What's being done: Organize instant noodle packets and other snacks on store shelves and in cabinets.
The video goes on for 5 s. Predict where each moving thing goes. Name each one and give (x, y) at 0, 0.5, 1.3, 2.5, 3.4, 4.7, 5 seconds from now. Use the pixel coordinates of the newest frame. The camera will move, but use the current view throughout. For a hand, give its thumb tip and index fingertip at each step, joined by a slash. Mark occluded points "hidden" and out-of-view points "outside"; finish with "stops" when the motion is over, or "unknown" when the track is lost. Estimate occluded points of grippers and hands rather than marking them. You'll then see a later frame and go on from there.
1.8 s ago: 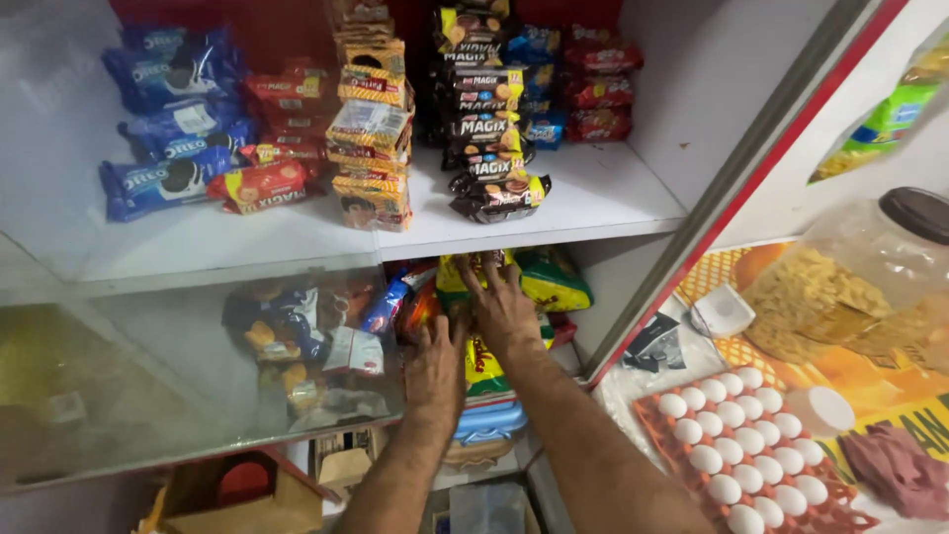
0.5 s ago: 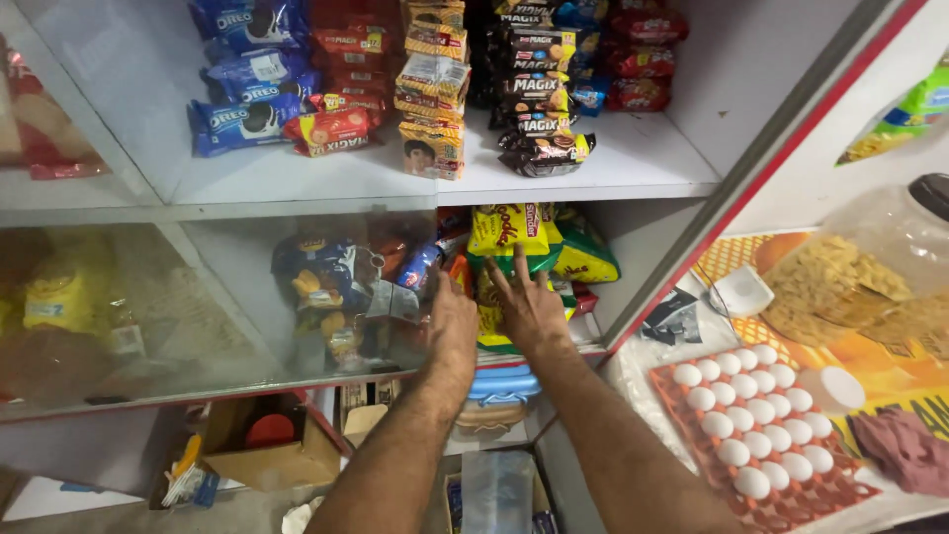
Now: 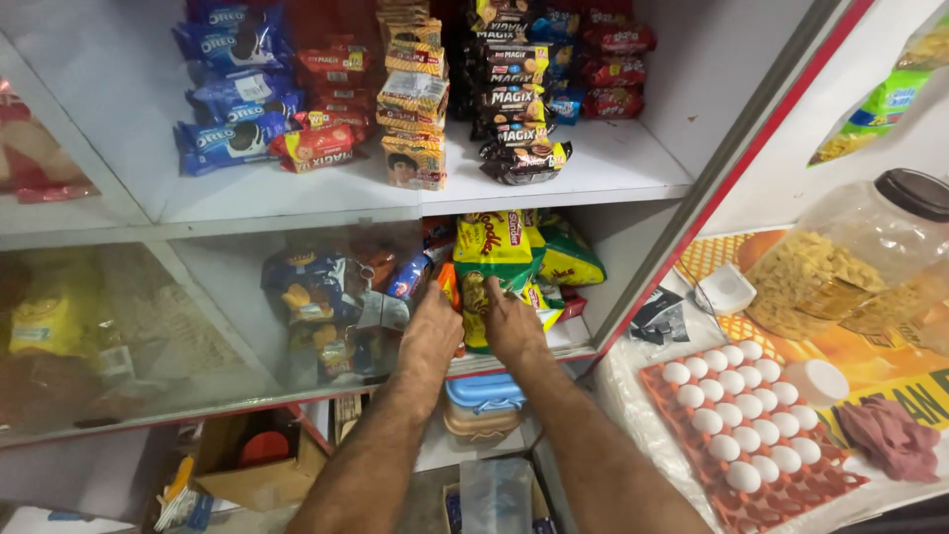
sliding glass cabinet door: (208, 208) (208, 208) (238, 210) (310, 213) (320, 209) (372, 212) (370, 213)
left hand: (447, 333)/(438, 326) (435, 325)/(420, 323) (463, 303)/(466, 277) (512, 329)/(526, 302) (501, 329)/(507, 310) (561, 302)/(608, 270) (533, 299)/(578, 261)
right hand: (489, 313)/(489, 285) (457, 309)/(456, 303) (448, 255)/(440, 270) (522, 246)/(507, 251) (542, 243)/(517, 255) (605, 267)/(591, 275) (572, 264)/(594, 267)

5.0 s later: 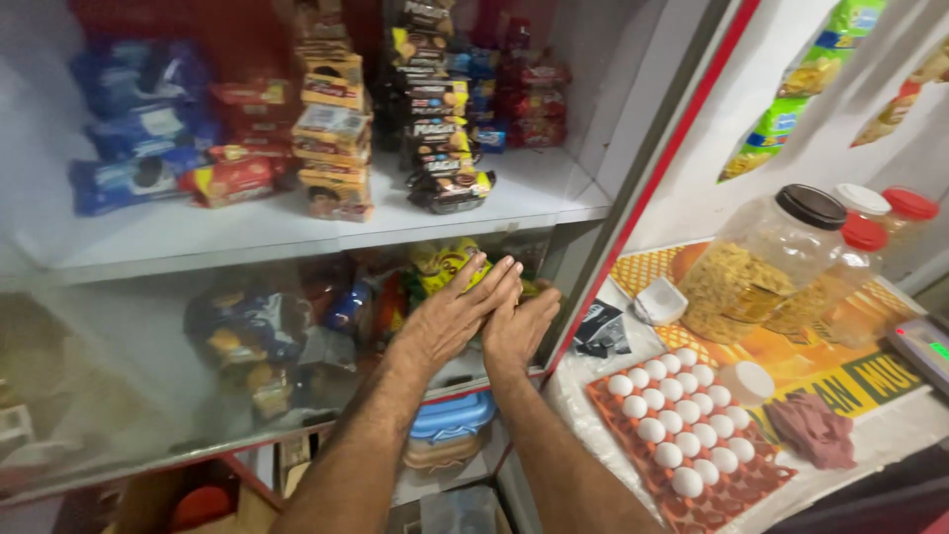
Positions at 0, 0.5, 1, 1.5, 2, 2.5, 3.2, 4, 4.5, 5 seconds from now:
sliding glass cabinet door: (311, 237) (361, 216) (418, 208) stops
sliding glass door with clear handle: outside outside outside (8, 270) outside outside outside outside outside (101, 252)
left hand: (477, 318)/(517, 278) (367, 348)/(394, 292) (257, 412)/(269, 364) outside/(25, 492) outside outside outside outside outside outside
right hand: (514, 281)/(537, 283) (398, 303)/(434, 265) (252, 372)/(264, 344) outside/(31, 484) outside outside outside outside outside outside

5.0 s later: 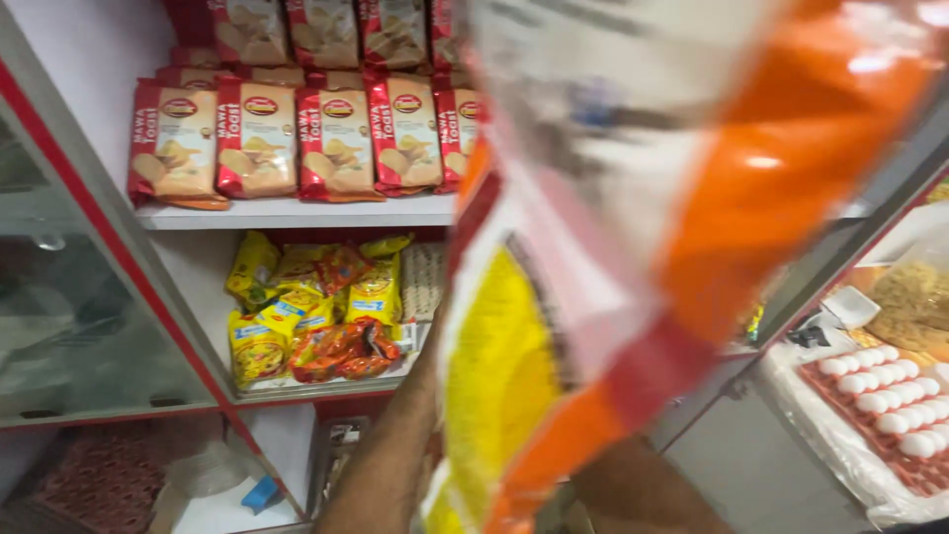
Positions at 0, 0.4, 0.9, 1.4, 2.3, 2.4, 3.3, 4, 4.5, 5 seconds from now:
yellow Maggi noodle packet: (252, 267) (252, 267) (252, 267) (252, 267) (252, 267) (252, 267) (269, 268) (304, 284) (309, 281) (311, 268)
sliding glass door with clear handle: (626, 206) (681, 203) (701, 204) (584, 229) stops
left hand: (484, 290)/(477, 252) (501, 285)/(485, 247) (497, 289)/(474, 260) (366, 333)/(351, 313) (279, 342)/(272, 314) (285, 332)/(276, 305) (293, 285)/(283, 274) (299, 281)/(298, 286) (292, 269)/(290, 268) (290, 250)/(286, 236)
right hand: (478, 321)/(463, 278) (495, 324)/(477, 280) (485, 319)/(474, 275) (385, 378)/(380, 328) (283, 366)/(289, 329) (280, 366)/(289, 323) (279, 294)/(282, 279) (292, 296)/(293, 286) (295, 277)/(304, 270) (292, 261)/(307, 249)

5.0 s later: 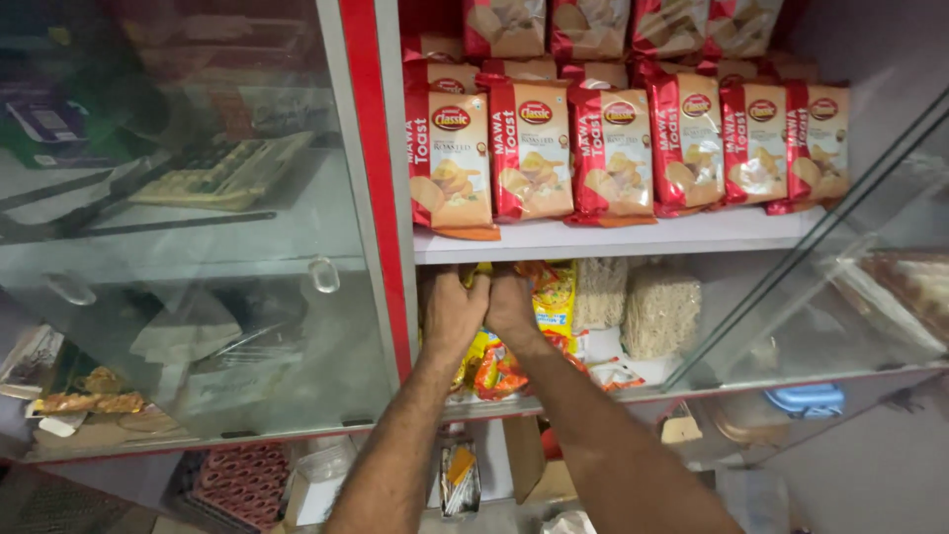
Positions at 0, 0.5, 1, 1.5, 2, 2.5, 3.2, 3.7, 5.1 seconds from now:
yellow Maggi noodle packet: (476, 282) (503, 295) (492, 337) (443, 369) (416, 394) (398, 411) (343, 451) outside outside
left hand: (483, 273)/(468, 252) (495, 291)/(481, 286) (495, 346)/(467, 343) (429, 397)/(415, 391) (392, 423)/(382, 423) (384, 436)/(362, 434) (296, 512)/(286, 492) outside unknown
right hand: (470, 279)/(479, 263) (495, 301)/(527, 255) (507, 318)/(517, 296) (468, 385)/(485, 366) (450, 436)/(455, 412) (433, 446)/(431, 438) (352, 493)/(357, 461) outside unknown

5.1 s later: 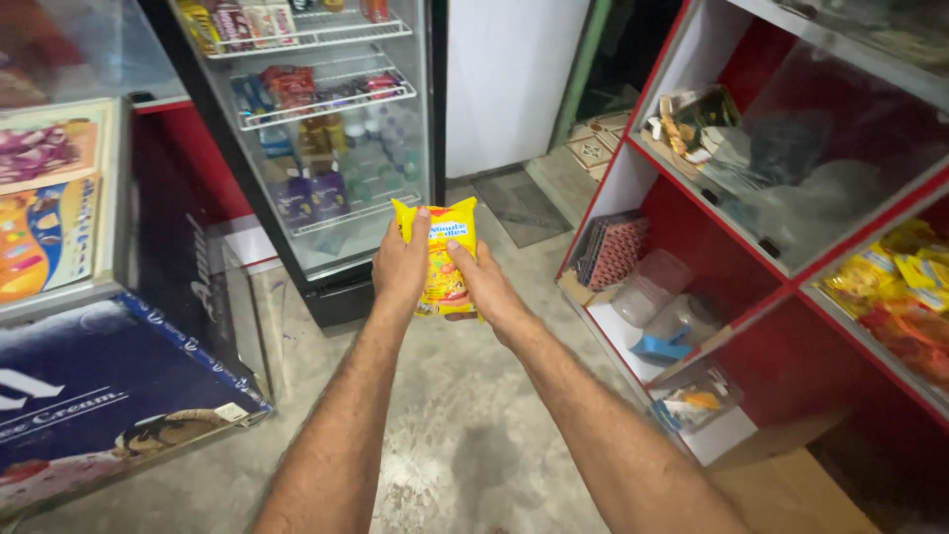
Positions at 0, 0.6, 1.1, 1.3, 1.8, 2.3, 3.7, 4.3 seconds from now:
yellow Maggi noodle packet: (440, 257) (414, 252) (372, 278) (344, 285) (214, 273) (46, 286) outside outside
left hand: (423, 213)/(414, 219) (410, 230)/(385, 244) (338, 260)/(329, 265) (319, 271)/(306, 272) (182, 259)/(175, 266) (26, 283)/outside outside outside
right hand: (454, 244)/(450, 249) (431, 242)/(426, 256) (391, 264)/(378, 268) (362, 271)/(350, 276) (218, 289)/(230, 262) (57, 295)/(71, 267) outside outside

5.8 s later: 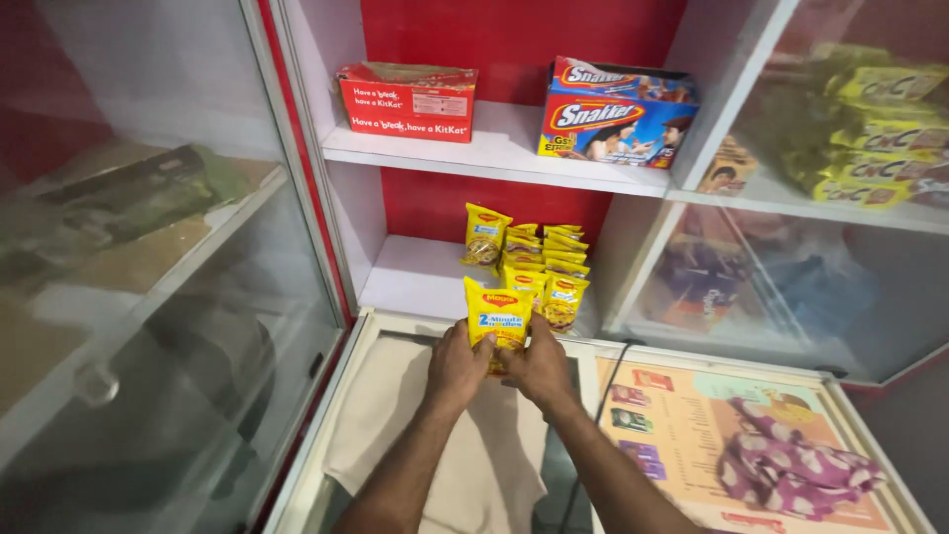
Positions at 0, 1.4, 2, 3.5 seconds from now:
yellow Maggi noodle packet: (498, 323) (433, 264) (449, 264) (457, 256)
left hand: (493, 336)/(475, 325) (431, 284)/(420, 269) (434, 279)/(432, 264) (445, 288)/(447, 272)
right hand: (496, 348)/(517, 324) (424, 278)/(439, 253) (432, 307)/(448, 278) (439, 312)/(448, 280)

